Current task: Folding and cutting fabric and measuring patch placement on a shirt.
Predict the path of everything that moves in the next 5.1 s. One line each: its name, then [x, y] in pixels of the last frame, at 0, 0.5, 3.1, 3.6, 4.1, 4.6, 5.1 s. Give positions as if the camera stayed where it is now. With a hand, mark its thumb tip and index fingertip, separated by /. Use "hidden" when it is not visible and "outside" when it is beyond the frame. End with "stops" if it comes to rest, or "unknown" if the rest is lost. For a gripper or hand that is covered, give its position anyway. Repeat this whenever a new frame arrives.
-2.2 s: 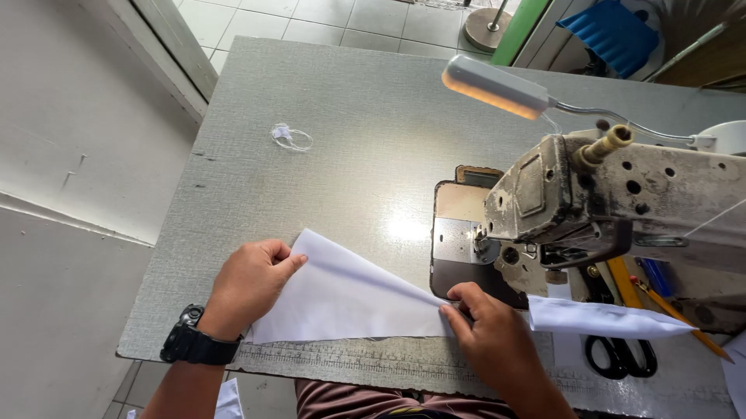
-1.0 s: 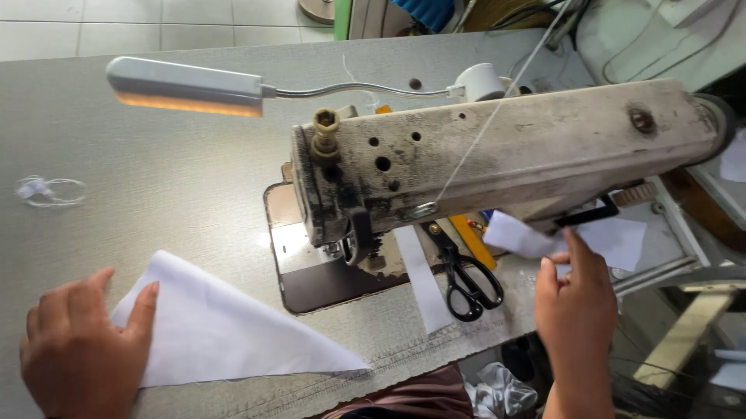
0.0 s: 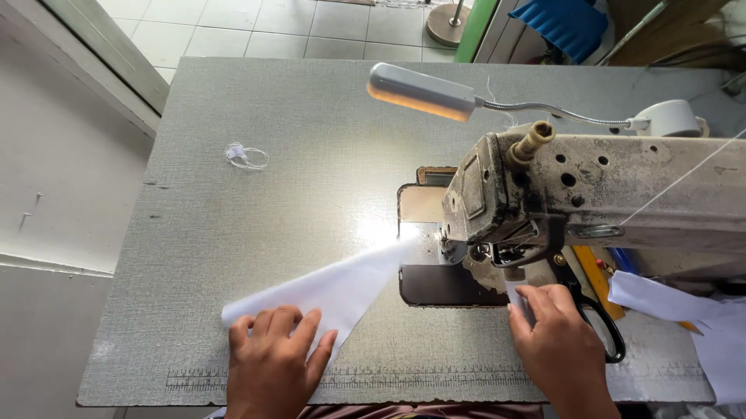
large white fabric piece: [330, 293] [313, 287] [323, 309] [322, 301] [307, 300] [321, 395] [312, 296]
black tailor's scissors: [586, 308] [573, 316] [378, 355] [379, 339] [479, 330] [579, 321] [579, 321]
small triangular white fabric piece: hidden hidden hidden hidden [395, 324] [395, 324] [418, 353]
left hand: [331, 333]/[317, 317] [317, 318]/[314, 298] [363, 379]/[338, 328] [363, 381]/[339, 327] [341, 415]/[332, 340] outside/[320, 382] [283, 248]/[268, 243]
right hand: [512, 311]/[519, 293] [579, 337]/[584, 302] outside/[406, 384] [399, 413]/[398, 355] unknown

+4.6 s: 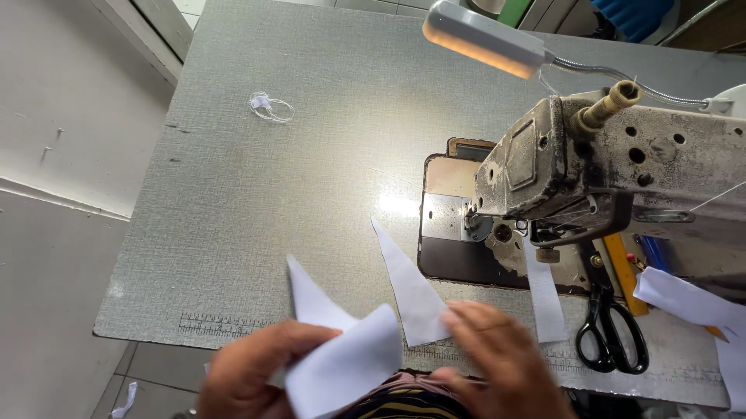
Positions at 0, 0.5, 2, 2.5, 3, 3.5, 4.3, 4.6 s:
large white fabric piece: [340, 351] [331, 256] [341, 242] [341, 242] [341, 242] [341, 242] [398, 267] [404, 272]
white rectangular template strip: [544, 293] [544, 293] [391, 299] [328, 296] [333, 255] [330, 257] [384, 264] [391, 283]
small triangular white fabric piece: [411, 293] [437, 323] [497, 290] stops
left hand: [335, 385]/[338, 339] [304, 205]/[290, 198] [337, 300]/[331, 274] [315, 256]/[332, 244] [273, 241]/[258, 214] [316, 253]/[310, 233] [373, 267]/[367, 235] [386, 286]/[378, 255]
right hand: [446, 372]/[455, 314] [451, 378]/[446, 371] [443, 340]/[436, 325] [354, 343]/[357, 310] [345, 295]/[352, 268] [338, 292]/[346, 270] [456, 321]/[457, 296] [405, 290]/[402, 266]

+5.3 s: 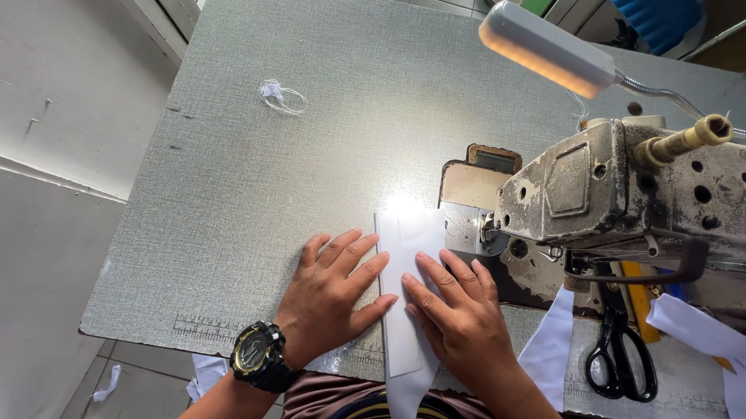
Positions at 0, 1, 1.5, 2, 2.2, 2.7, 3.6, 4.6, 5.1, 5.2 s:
large white fabric piece: [413, 285] [412, 304] stops
left hand: [395, 296]/[386, 261] [396, 297]/[387, 260] [394, 298]/[385, 262] [392, 297]/[382, 258] [393, 297]/[382, 261] [391, 297]/[383, 259] [393, 375]/[389, 374] [399, 325]/[386, 262] stops
right hand: [411, 306]/[405, 280] [411, 261]/[410, 243] [396, 226]/[396, 222] [398, 227]/[396, 227] [395, 227]/[395, 227] [393, 226]/[397, 225] [396, 226]/[396, 224] [406, 227]/[406, 224] [408, 233]/[409, 226] [406, 249]/[408, 244]

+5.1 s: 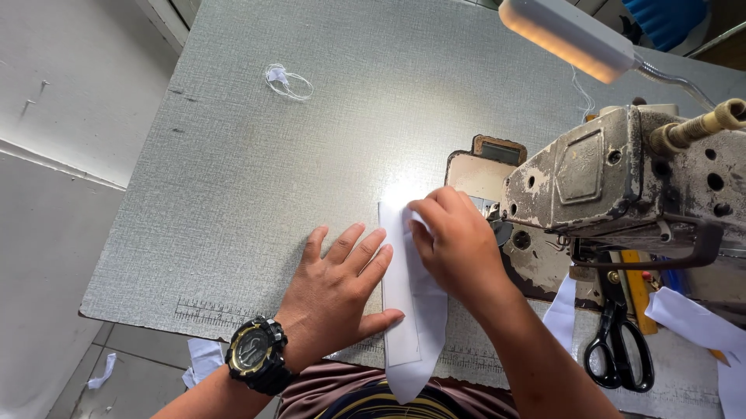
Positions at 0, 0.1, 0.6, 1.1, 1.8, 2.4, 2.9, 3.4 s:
large white fabric piece: [424, 296] [424, 296] [424, 296] [424, 296] [424, 296] [419, 287] [497, 306] [518, 296]
white rectangular template strip: [399, 287] [398, 288] [396, 286] [394, 290] [393, 289] [397, 289] [460, 315] [472, 300]
left hand: [399, 315]/[388, 252] [398, 315]/[387, 252] [395, 313]/[383, 257] [393, 309]/[379, 262] [393, 313]/[378, 262] [396, 318]/[383, 261] [450, 351]/[452, 288] [464, 332]/[460, 269]
right hand: [412, 222]/[413, 216] [411, 238]/[412, 233] [413, 381]/[417, 372] [389, 371]/[392, 356] [385, 373]/[386, 364] [405, 300]/[407, 269] [466, 334]/[476, 302] [478, 314]/[487, 282]

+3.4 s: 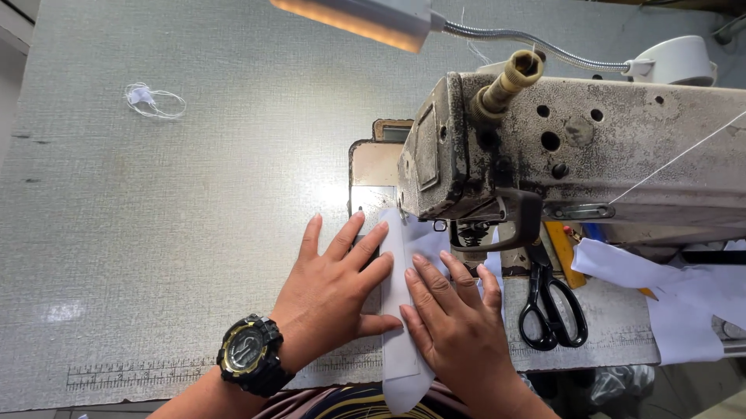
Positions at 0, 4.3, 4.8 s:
large white fabric piece: [417, 291] [425, 292] [397, 289]
left hand: [396, 329]/[380, 266] [399, 324]/[396, 240] [388, 345]/[370, 263]

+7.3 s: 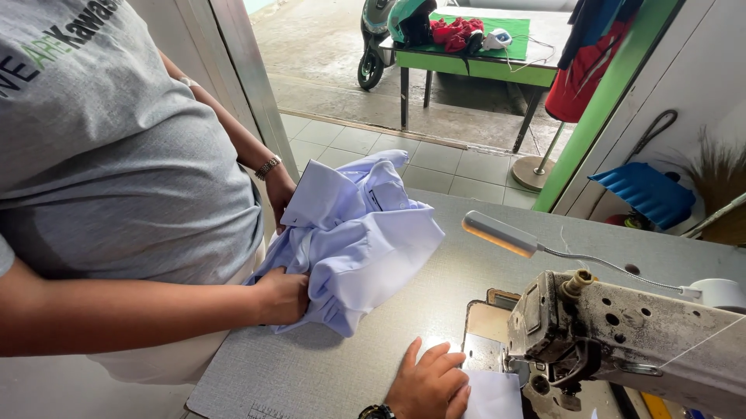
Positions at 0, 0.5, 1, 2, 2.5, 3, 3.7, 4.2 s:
large white fabric piece: [493, 396] [493, 396] [489, 397] [486, 398] [464, 398] [399, 400] [405, 418] [405, 418]
left hand: [465, 391]/[458, 388] [467, 389]/[459, 388] [468, 404]/[463, 362] [474, 371]/[466, 375] [456, 361]/[450, 367] [394, 362]/[393, 366] [399, 369]/[397, 371] [393, 366]/[393, 372]

